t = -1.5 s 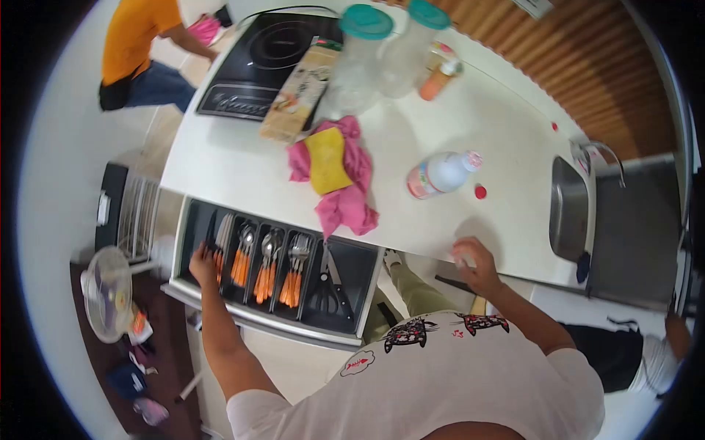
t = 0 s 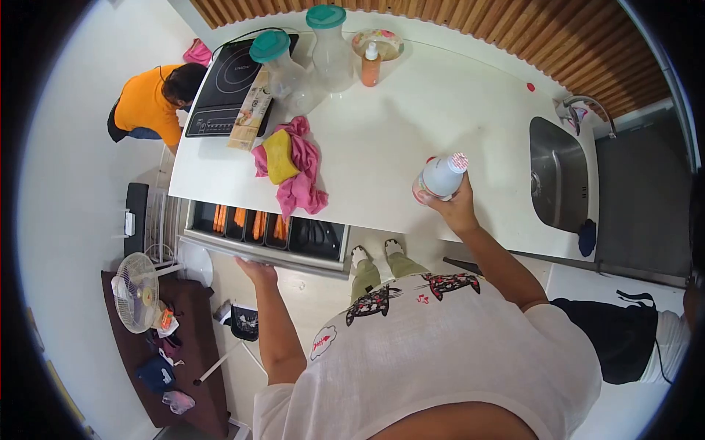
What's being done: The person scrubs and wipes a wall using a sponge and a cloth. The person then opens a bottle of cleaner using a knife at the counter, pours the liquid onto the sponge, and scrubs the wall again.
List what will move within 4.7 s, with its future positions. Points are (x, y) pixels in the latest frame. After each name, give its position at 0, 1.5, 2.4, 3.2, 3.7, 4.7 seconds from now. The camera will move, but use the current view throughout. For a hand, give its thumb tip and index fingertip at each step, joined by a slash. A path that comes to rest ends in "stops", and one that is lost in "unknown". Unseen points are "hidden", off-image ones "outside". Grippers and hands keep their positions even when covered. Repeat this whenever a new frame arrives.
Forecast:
yellow and green sponge: (280, 156) (416, 161) (420, 153) (415, 160) (420, 161) (408, 158)
white cleaner bottle: (441, 178) (461, 157) (456, 152) (471, 145) (474, 145) (486, 131)
left hand: (235, 253)/(248, 243) (422, 161)/(418, 131) (424, 149)/(420, 125) (414, 150)/(415, 136) (418, 151)/(419, 135) (405, 155)/(391, 138)
right hand: (423, 191)/(443, 161) (467, 180)/(480, 145) (467, 177)/(475, 141) (480, 164)/(473, 130) (484, 163)/(474, 128) (474, 153)/(488, 142)

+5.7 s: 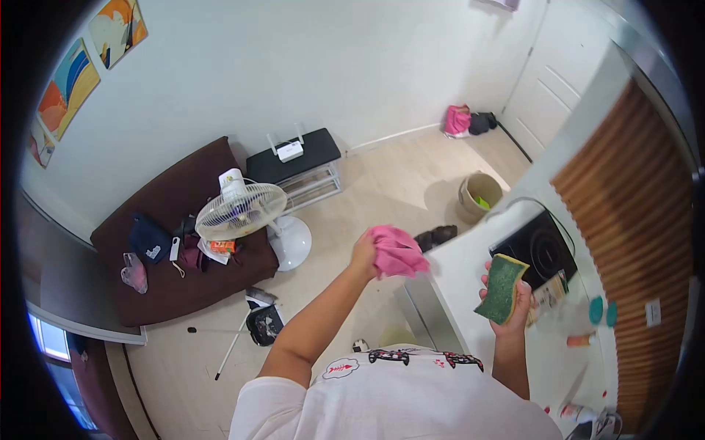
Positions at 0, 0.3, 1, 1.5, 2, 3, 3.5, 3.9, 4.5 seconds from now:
yellow and green sponge: (501, 288) (419, 164) (269, 47) (268, 52) (270, 57) (268, 39) (258, 55) (259, 56) (262, 61)
pink cloth: (397, 251) (333, 195) (272, 114) (275, 110) (277, 110) (268, 111) (264, 111) (264, 112) (275, 110)
left hand: (381, 232)/(387, 222) (324, 183)/(331, 183) (268, 115)/(271, 114) (272, 112)/(272, 113) (272, 112)/(272, 114) (264, 113)/(264, 114) (261, 112)/(261, 114) (260, 114)/(261, 115) (272, 113)/(272, 112)
right hand: (522, 275)/(503, 256) (419, 151)/(415, 146) (269, 54)/(262, 47) (268, 55)/(262, 52) (270, 59)/(264, 55) (270, 44)/(262, 41) (257, 57)/(250, 56) (257, 59)/(251, 56) (261, 62)/(254, 61)

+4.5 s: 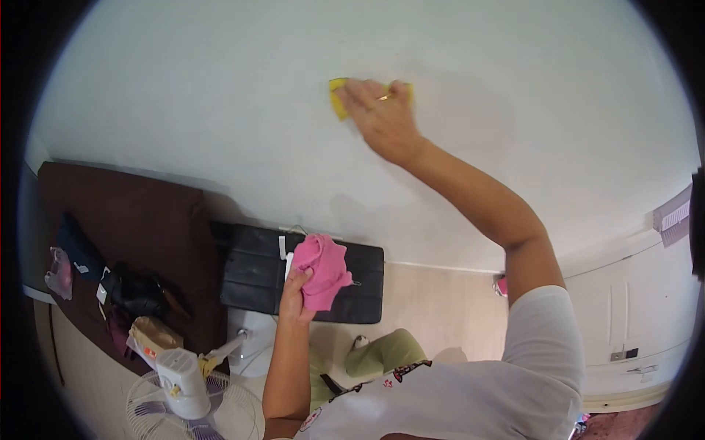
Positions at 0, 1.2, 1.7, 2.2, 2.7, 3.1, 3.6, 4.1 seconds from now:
yellow and green sponge: (368, 97) (375, 73) (326, 110) (331, 121) (331, 114) (321, 120) (313, 125) (293, 151)
pink cloth: (322, 271) (331, 288) (328, 289) (322, 294) (310, 283) (308, 267) stops
left hand: (312, 269)/(312, 245) (325, 286)/(329, 264) (321, 286)/(326, 267) (310, 291)/(318, 272) (298, 282)/(304, 262) (299, 263)/(302, 245) (296, 258)/(299, 242) (301, 259)/(304, 244)
right hand: (362, 95)/(348, 77) (353, 78)/(355, 61) (325, 109)/(314, 96) (330, 124)/(313, 115) (327, 122)/(313, 111) (330, 122)/(310, 111) (313, 126)/(296, 118) (294, 156)/(280, 150)

